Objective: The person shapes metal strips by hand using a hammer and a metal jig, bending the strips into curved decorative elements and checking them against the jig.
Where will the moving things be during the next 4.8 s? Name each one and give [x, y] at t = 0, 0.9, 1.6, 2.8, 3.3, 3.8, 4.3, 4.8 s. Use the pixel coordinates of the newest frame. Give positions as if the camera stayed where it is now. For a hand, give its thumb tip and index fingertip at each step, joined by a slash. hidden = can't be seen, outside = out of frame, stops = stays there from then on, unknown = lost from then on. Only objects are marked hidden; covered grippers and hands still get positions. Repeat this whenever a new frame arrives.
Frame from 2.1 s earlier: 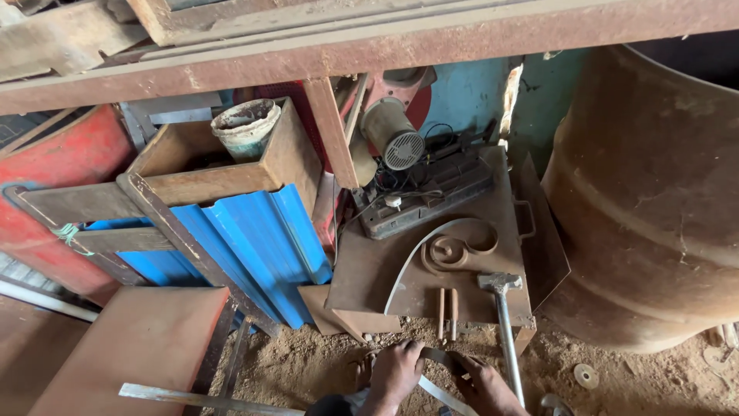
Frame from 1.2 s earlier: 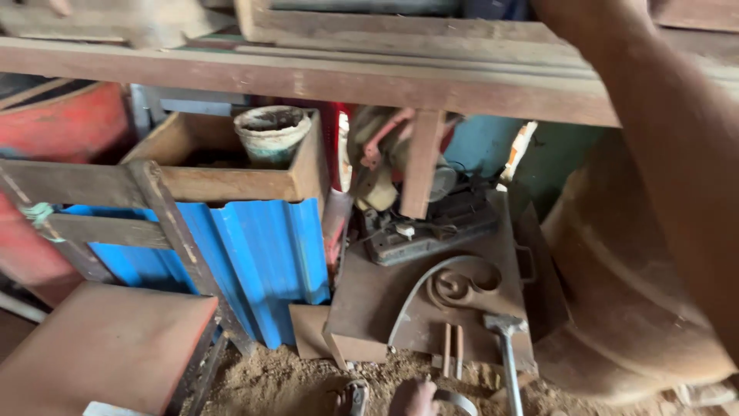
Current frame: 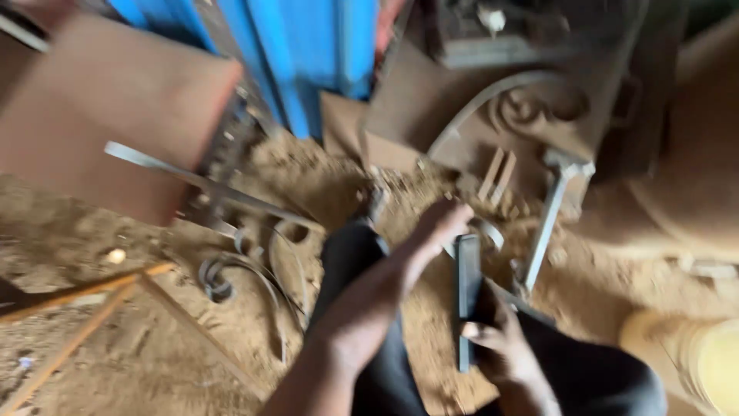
curled flat metal strip: [488, 231] [485, 222] [461, 239] [488, 199] [489, 204] [493, 203] [498, 209] [506, 209]
steel-handled hammer: [552, 210] [552, 210] [552, 210] [543, 191] [592, 192] [566, 237] [666, 267] [644, 244]
smartphone: [466, 300] [461, 248] hidden hidden hidden hidden hidden hidden
left hand: [467, 224]/[466, 221] [458, 210]/[453, 209] [451, 208]/[449, 208] [464, 187]/[459, 183] [462, 186]/[456, 188] [463, 187]/[462, 184] [466, 187]/[462, 191] [476, 193]/[481, 202]
right hand: [468, 324]/[465, 269] [465, 311]/[472, 238] [518, 286]/[546, 254] [522, 229]/[523, 229] [541, 244]/[556, 230] [530, 262]/[528, 264] [564, 263]/[572, 265] [558, 265]/[569, 266]

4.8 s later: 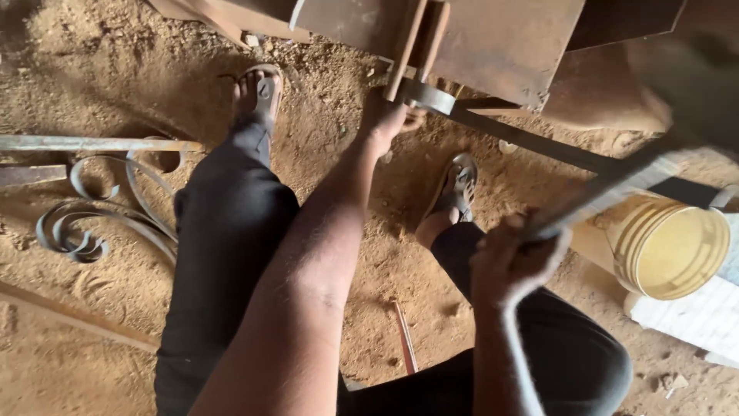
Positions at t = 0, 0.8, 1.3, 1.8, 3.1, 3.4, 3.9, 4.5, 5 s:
curled flat metal strip: [450, 110] [426, 103] [443, 118] [422, 157] outside outside outside outside outside
steel-handled hammer: [629, 176] [473, 157] [508, 99] [498, 86] [515, 92] stops
left hand: [409, 88]/[416, 100] [423, 94]/[432, 110] [421, 116]/[428, 123] [397, 123]/[395, 129] [359, 28]/[358, 25] outside outside outside outside
right hand: [510, 219]/[524, 214] [450, 211]/[467, 217] [471, 176]/[463, 194] [477, 155]/[502, 120] [598, 15]/outside outside outside outside outside

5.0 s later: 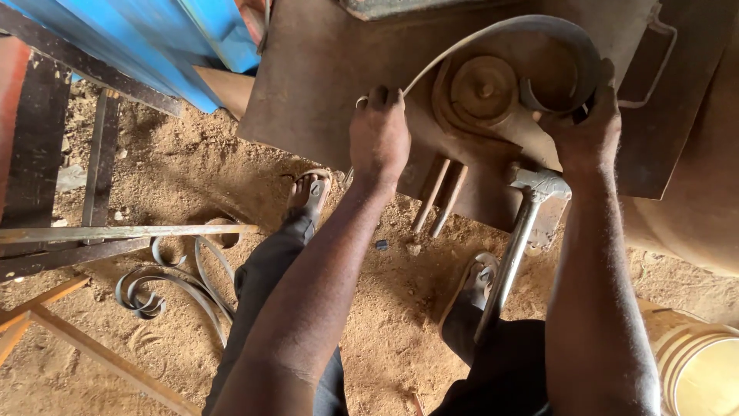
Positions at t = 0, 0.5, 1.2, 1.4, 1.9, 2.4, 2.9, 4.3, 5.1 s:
curled flat metal strip: [540, 23] [538, 20] [529, 22] [483, 27] [450, 41] [449, 43] [463, 33] stops
left hand: [395, 103]/[394, 98] [394, 101]/[393, 97] [392, 110]/[383, 109] [377, 82]/[368, 98] [370, 141]/[360, 131] [369, 140]/[366, 131] [362, 135]/[365, 127] [380, 125]/[379, 113] [375, 123]/[370, 124]
right hand: [533, 113]/[604, 52] [530, 113]/[599, 50] [531, 116]/[605, 52] [533, 113]/[600, 49] [548, 109]/[586, 65] [541, 106]/[580, 62] [543, 111]/[603, 54] [546, 111]/[612, 52] [569, 117]/[615, 56]

